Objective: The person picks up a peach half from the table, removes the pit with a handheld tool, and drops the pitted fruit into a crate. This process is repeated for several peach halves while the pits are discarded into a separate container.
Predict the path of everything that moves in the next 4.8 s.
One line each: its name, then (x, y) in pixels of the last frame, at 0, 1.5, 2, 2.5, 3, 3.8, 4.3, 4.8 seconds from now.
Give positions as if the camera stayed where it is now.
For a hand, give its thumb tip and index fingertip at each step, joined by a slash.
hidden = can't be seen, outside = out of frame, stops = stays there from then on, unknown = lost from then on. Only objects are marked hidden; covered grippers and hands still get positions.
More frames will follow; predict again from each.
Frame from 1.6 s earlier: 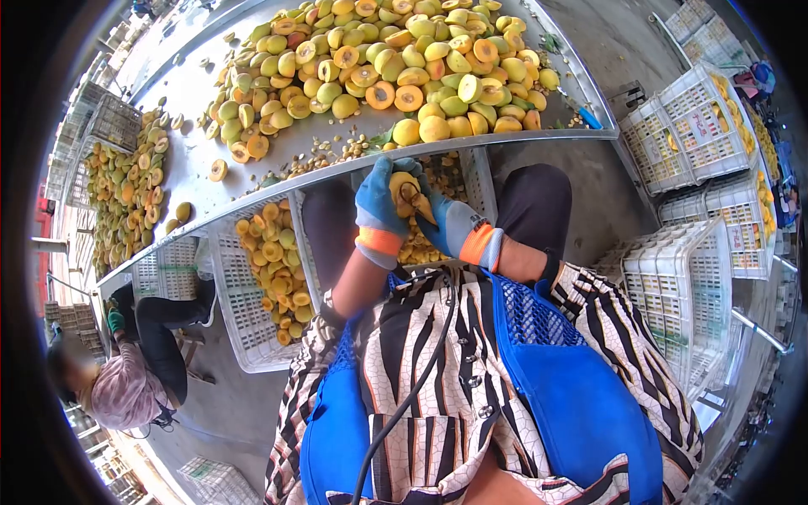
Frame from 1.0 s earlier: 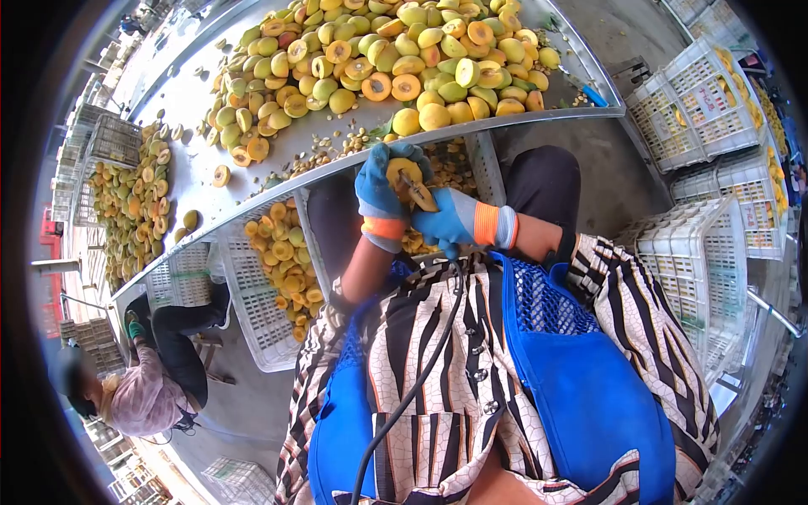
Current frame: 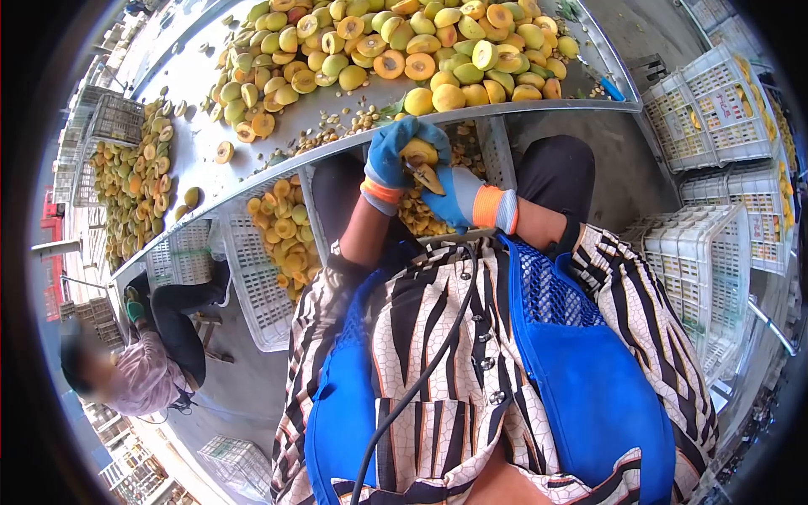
wooden-handled pitting tool: (428, 178) (453, 168) (452, 171) (456, 164) (422, 149) (441, 186) (437, 194) (453, 183)
peach half: (223, 153) (223, 153) (220, 149) (252, 130) (391, 139) (424, 162) (427, 167) (398, 164)
left hand: (403, 123)/(432, 140) (239, 190)/(244, 184) (228, 143)/(215, 148) (248, 120)/(248, 120) (384, 132)/(382, 109) (385, 122)/(432, 141) (398, 123)/(433, 155) (381, 123)/(410, 147)
right hand: (419, 199)/(425, 203) (447, 185)/(456, 190) (446, 186)/(457, 194) (447, 179)/(455, 184) (420, 162)/(431, 151) (432, 198)/(434, 185) (429, 219)/(435, 223) (455, 205)/(461, 207)

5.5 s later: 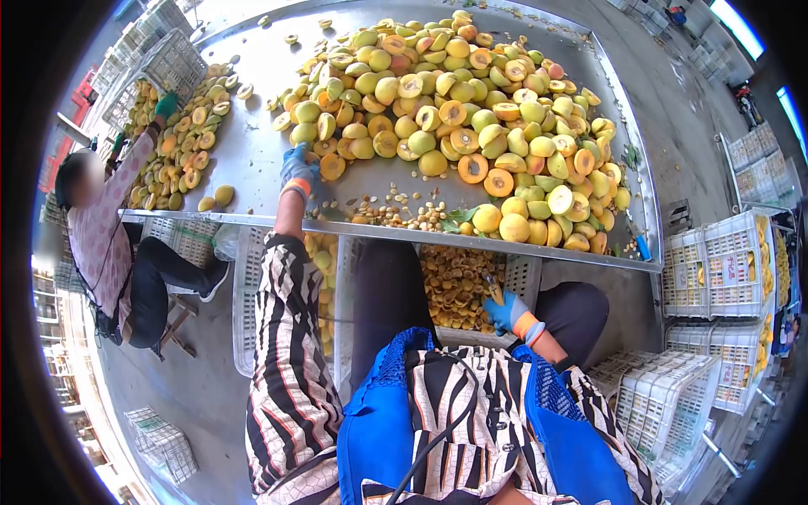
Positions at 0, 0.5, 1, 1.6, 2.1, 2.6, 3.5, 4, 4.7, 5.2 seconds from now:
wooden-handled pitting tool: (495, 292) (496, 273) (503, 296) (494, 309) (492, 314) (491, 302) (493, 306) (487, 305) (498, 295) (504, 307)
peach half: (311, 158) (386, 208) (493, 285) (496, 300) (491, 297) (501, 294) (489, 298) (484, 296) (484, 291) (498, 299)
left hand: (315, 160)/(307, 146) (366, 185)/(390, 182) (505, 290)/(498, 260) (492, 265)/(501, 270) (482, 258)/(499, 276) (492, 255)/(507, 267) (474, 257)/(497, 272) (471, 259)/(491, 267) (479, 260)/(490, 265) (498, 298)/(507, 276)
right hand: (485, 301)/(487, 308) (482, 284)/(486, 285) (492, 305)/(505, 297) (484, 316)/(489, 303) (480, 333)/(479, 329) (480, 313)/(485, 308) (486, 317)/(497, 307) (480, 317)/(489, 305) (490, 310)/(502, 299) (498, 317)/(508, 309)

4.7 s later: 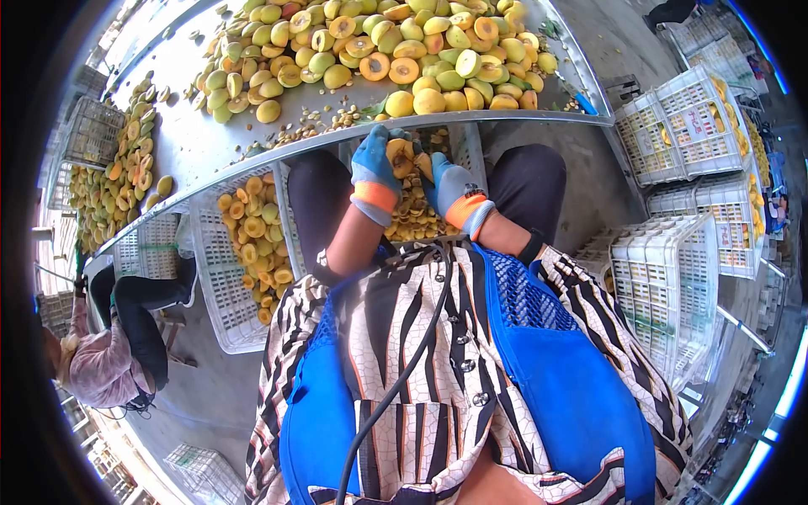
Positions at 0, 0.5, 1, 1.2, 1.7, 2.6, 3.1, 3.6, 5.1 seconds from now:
wooden-handled pitting tool: (424, 165) (432, 174) (428, 178) (430, 184) (435, 201) (428, 197) (432, 176) (437, 177) (452, 165)
peach half: (399, 157) (407, 151) (413, 162) (415, 170) (425, 183) (412, 173) hidden hidden hidden
peach half: (268, 111) (268, 111) (268, 111) (268, 111) (268, 111) (268, 111) (268, 111) (266, 104) (166, 39)
left hand: (386, 129)/(401, 132) (413, 155)/(413, 128) (398, 128)/(426, 140) (398, 131)/(431, 152) (422, 145)/(433, 177) (403, 136)/(425, 157) (230, 160)/(239, 157) (277, 101)/(254, 101) (149, 73)/(178, 66)
right hand: (422, 183)/(430, 169) (429, 186)/(439, 176) (429, 191)/(436, 176) (433, 197)/(440, 181) (437, 213)/(436, 196) (423, 224)/(430, 225) (431, 183)/(439, 176) (428, 185)/(438, 180) (436, 175)/(444, 181)

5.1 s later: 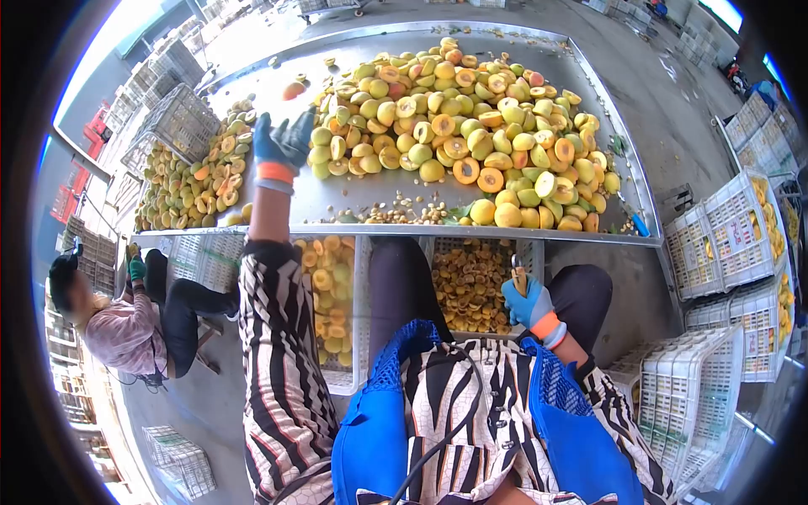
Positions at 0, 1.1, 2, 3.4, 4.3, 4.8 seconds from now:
wooden-handled pitting tool: (519, 279) (522, 272) (492, 282) (497, 292) (491, 285) (487, 293)
peach half: hidden (359, 178) (473, 270) (487, 279) (488, 267) (490, 277)
left hand: (274, 116)/(298, 118) (356, 170)/(352, 171) (480, 271)/(479, 244) (483, 242)/(502, 261) (480, 234)/(497, 257) (492, 244)/(502, 269)
right hand: (504, 286)/(510, 291) (508, 277)/(512, 283) (487, 291)/(497, 281) (489, 306)/(490, 301) (480, 304)/(482, 309) (476, 310)/(483, 312)

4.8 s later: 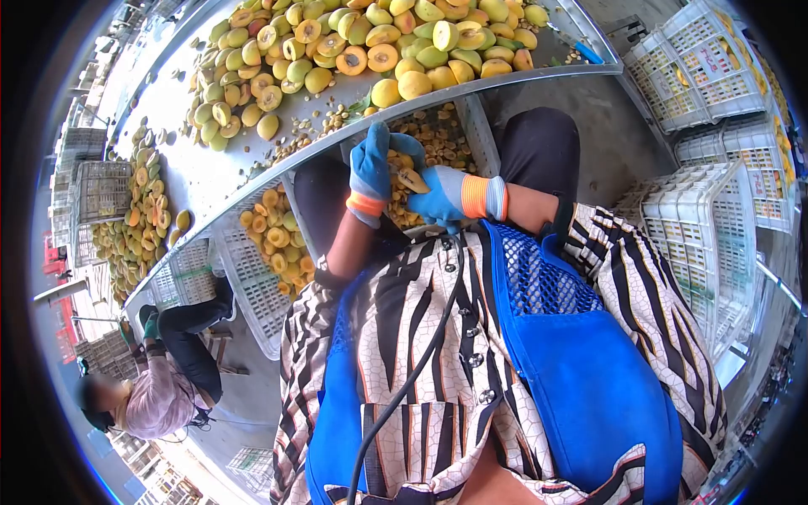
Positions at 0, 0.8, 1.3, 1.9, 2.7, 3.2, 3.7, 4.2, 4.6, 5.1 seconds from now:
wooden-handled pitting tool: (413, 181) (403, 176) (414, 182) (429, 157) (434, 148) (437, 143) (425, 167) (424, 177) (431, 171) (421, 181)
peach half: (400, 163) (393, 152) (403, 159) (264, 193) hidden hidden hidden hidden hidden hidden
peach half: (268, 126) (268, 126) (268, 126) (268, 126) (267, 122) (357, 163) (390, 154) (403, 169) (412, 151) (406, 161)
left hand: (383, 125)/(415, 147) (367, 114)/(403, 139) (383, 118)/(403, 148) (242, 177)/(249, 167) (273, 117)/(263, 116) (352, 154)/(349, 133) (399, 160)/(388, 130) (413, 179)/(403, 133) (392, 130)/(423, 127) (379, 125)/(418, 139)
right hand: (407, 206)/(419, 204) (394, 211)/(405, 211) (411, 215)/(418, 212) (438, 170)/(443, 160) (488, 151)/(490, 150) (431, 158)/(437, 147) (420, 178)/(427, 164) (429, 191)/(435, 175) (420, 190)/(427, 190) (417, 210)/(427, 217)

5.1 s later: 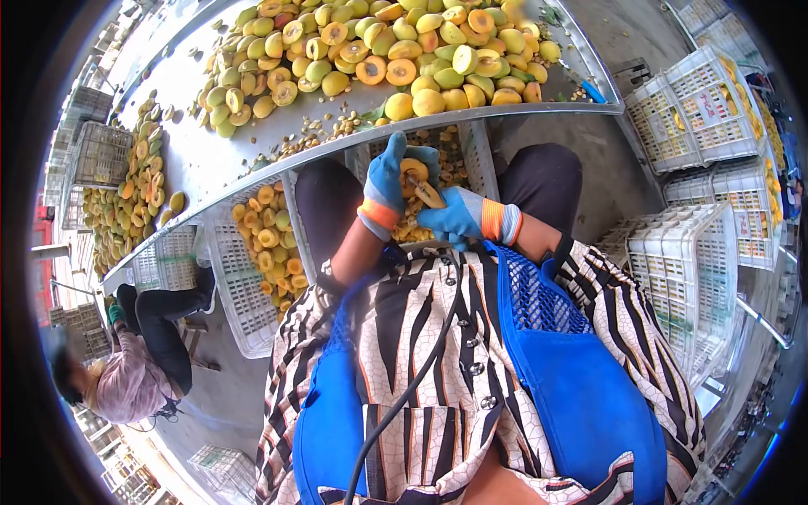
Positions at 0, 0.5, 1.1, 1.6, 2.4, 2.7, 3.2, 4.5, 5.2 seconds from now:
wooden-handled pitting tool: (428, 194) (419, 203) (435, 216) (441, 164) (323, 138) (342, 162) (391, 221) (427, 176) (428, 186)
peach half: (413, 174) (409, 180) (426, 193) hidden hidden hidden hidden hidden hidden
peach half: hidden hidden hidden hidden (371, 92) (354, 114) (347, 127) (398, 155) (404, 163)
left hand: (396, 135)/(429, 155) (387, 141)/(420, 166) (426, 167)/(454, 178) (253, 155)/(249, 151) (374, 94)/(362, 87) (344, 117)/(350, 100) (351, 132)/(345, 105) (398, 154)/(399, 126) (401, 144)/(412, 136)
right hand: (421, 221)/(429, 229) (410, 226)/(416, 230) (439, 243)/(446, 246) (433, 179)/(442, 185) (384, 160)/(382, 116) outside (426, 269)/(397, 240) (423, 191)/(435, 182) (420, 198)/(425, 185)

